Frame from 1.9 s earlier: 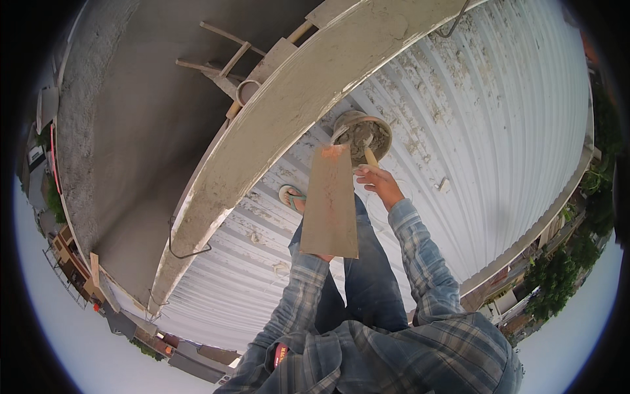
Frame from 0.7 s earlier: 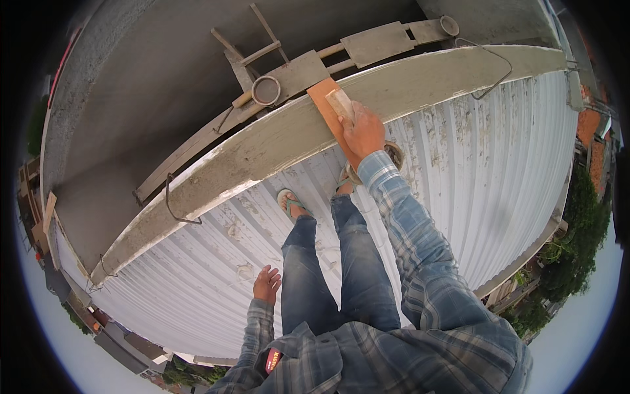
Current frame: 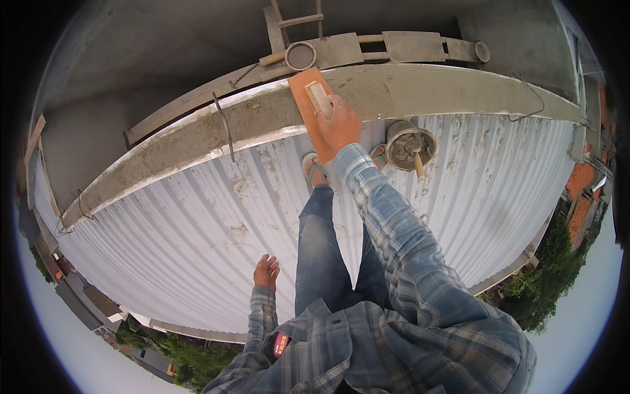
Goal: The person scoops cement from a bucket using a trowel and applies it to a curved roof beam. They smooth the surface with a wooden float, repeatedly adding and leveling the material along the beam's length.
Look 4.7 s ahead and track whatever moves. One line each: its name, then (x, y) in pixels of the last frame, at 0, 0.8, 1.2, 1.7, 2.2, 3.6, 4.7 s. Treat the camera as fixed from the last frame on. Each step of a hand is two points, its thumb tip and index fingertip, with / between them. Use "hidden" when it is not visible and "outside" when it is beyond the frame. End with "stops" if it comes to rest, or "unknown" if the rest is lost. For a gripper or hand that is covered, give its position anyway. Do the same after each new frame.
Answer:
orange wooden float: (317, 108) (495, 89) (494, 91) (502, 96) (490, 91) (482, 89) (325, 101)
left hand: (261, 257)/(266, 255) (272, 243)/(272, 242) (284, 229)/(281, 229) (284, 232)/(280, 231) (270, 236)/(268, 236) (257, 239)/(257, 238) (249, 261)/(254, 259)
right hand: (326, 109)/(337, 96) (496, 93)/(503, 91) (494, 93)/(499, 91) (506, 96)/(509, 93) (490, 90)/(494, 86) (483, 93)/(490, 91) (329, 107)/(341, 95)

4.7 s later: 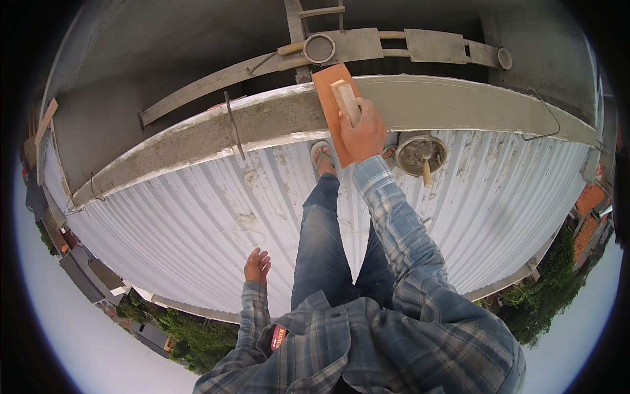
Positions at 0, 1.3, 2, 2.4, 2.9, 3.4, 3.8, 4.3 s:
orange wooden float: (341, 108) (524, 122) (520, 120) (371, 105) (432, 100) (359, 107) (398, 91) (529, 112)
left hand: (255, 251)/(260, 248) (280, 237)/(279, 235) (296, 238)/(294, 237) (285, 238)/(285, 236) (264, 254)/(267, 253) (262, 253)/(266, 251) (259, 248)/(261, 245) (282, 231)/(279, 228)
right hand: (343, 115)/(357, 103) (530, 122)/(535, 120) (522, 115)/(527, 114) (386, 114)/(394, 102) (437, 99)/(448, 95) (359, 110)/(371, 101) (401, 107)/(412, 98) (532, 114)/(538, 112)

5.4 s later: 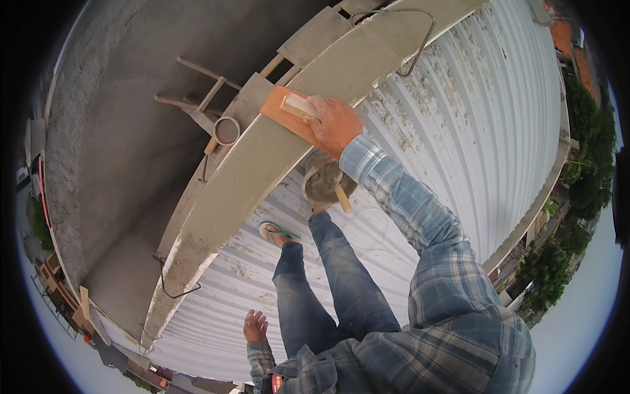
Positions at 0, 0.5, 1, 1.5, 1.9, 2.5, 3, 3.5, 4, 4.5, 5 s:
orange wooden float: (296, 113) (341, 79) (206, 210) (195, 308) (240, 332) (318, 272) (339, 271) (332, 216) (312, 184) (318, 185) (318, 185)
bent metal rebar clamp: (431, 21) (431, 21) (431, 21) (431, 21) (431, 21) (431, 21) (431, 21) (425, 39) (430, 33) (435, 20) (435, 16)
left hand: (249, 314)/(252, 310) (253, 317)/(257, 313) (250, 322)/(256, 318) (239, 317)/(248, 309) (240, 336)/(253, 319) (298, 301)/(308, 276) (333, 292)/(335, 279) (336, 232)/(323, 229) (318, 202)/(310, 199) (387, 125)/(379, 122) (388, 74)/(391, 75)
right hand: (318, 106)/(324, 90) (347, 71)/(357, 56) (219, 216)/(223, 202) (193, 301)/(194, 288) (247, 325)/(233, 312) (347, 246)/(327, 239) (415, 97)/(416, 85) (399, 69)/(400, 60) (398, 67)/(402, 60) (420, 57)/(410, 67) (415, 62)/(407, 76)

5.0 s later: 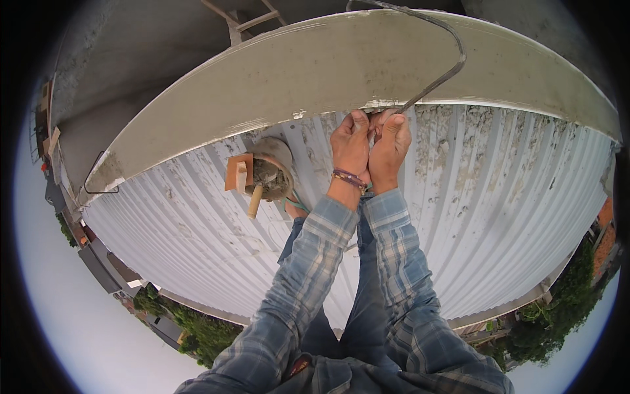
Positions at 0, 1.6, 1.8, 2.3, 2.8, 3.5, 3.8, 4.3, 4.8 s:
bent metal rebar clamp: (461, 54) (421, 22) (419, 15) (431, 18) hidden (477, 167) (474, 134) (443, 126) (443, 126)
small flat wooden shim: (374, 110) hidden hidden hidden hidden (333, 132) (323, 124) stops
left hand: (361, 108)/(373, 112) (373, 109)/(382, 113) (373, 104)/(382, 108) (373, 102)/(383, 104) (362, 105)/(374, 106) (333, 141)/(325, 149) (314, 212)/(308, 207) (250, 222)/(235, 221) (266, 207)/(264, 203)
right hand: (403, 116)/(382, 127) (408, 99)/(388, 120) (406, 92)/(387, 116) (422, 82)/(400, 110) (609, 226)/(574, 196) (476, 196)/(472, 195) (452, 155)/(456, 152) (367, 201)/(368, 195) (273, 198)/(272, 208)

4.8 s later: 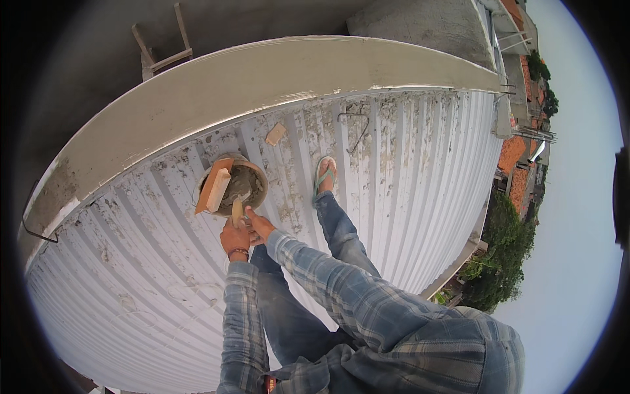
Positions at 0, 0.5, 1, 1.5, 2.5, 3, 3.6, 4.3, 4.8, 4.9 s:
orange wooden float: (214, 186) (212, 186) (216, 226) (347, 190) (419, 68) (278, 84) (264, 64) (437, 68) (446, 90) (443, 103)
trowel with wooden handle: (237, 210) (253, 215) stops
left hand: (244, 220)/(237, 219) (225, 199)/(209, 192) (211, 232)/(209, 221) (306, 223)/(316, 210) (251, 305)/(250, 305) (213, 306)/(213, 304) (200, 302)/(200, 299) (245, 293)/(240, 292) (333, 117)/(331, 107) (351, 79)/(351, 72)
right hand: (247, 210)/(243, 224) (258, 221)/(262, 221) (277, 219)/(277, 216) (356, 179)/(334, 173) (418, 62)/(424, 60) (298, 76)/(310, 63) (268, 85)/(281, 69) (435, 70)/(444, 66) (457, 87)/(446, 82) (454, 101)/(442, 94)

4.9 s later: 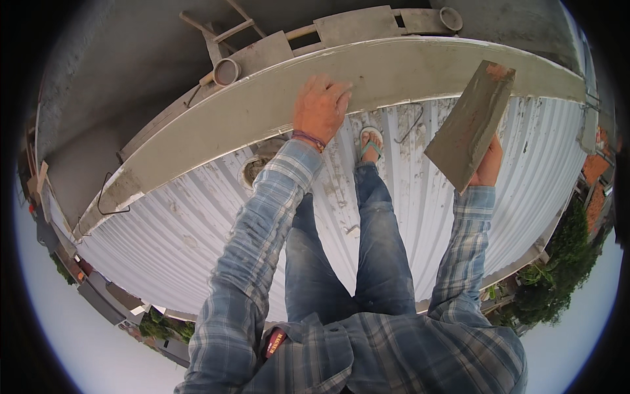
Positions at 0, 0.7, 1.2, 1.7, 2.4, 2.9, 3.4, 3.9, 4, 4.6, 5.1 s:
orange wooden float: (471, 125) (473, 156) (465, 155) (374, 64) (349, 84) (367, 75) (374, 63) (505, 78) (477, 75) (212, 140) (183, 261)
left hand: (344, 98)/(344, 89) (348, 65)/(353, 60) (349, 75)/(352, 69) (288, 226)/(284, 231) (298, 324)/(293, 326) (299, 316)/(295, 316) (288, 303)/(283, 301) (301, 312)/(295, 309) (303, 313)/(296, 311) (308, 317)/(302, 313) (291, 308)/(285, 303)
right hand: (491, 123)/(478, 109) (488, 158)/(479, 143) (477, 166)/(470, 154) (375, 69)/(392, 52) (351, 83)/(369, 67) (361, 76)/(378, 62) (376, 76)/(385, 63) (507, 74)/(516, 74) (481, 72)/(491, 68) (209, 141)/(217, 122) (178, 260)/(180, 247)

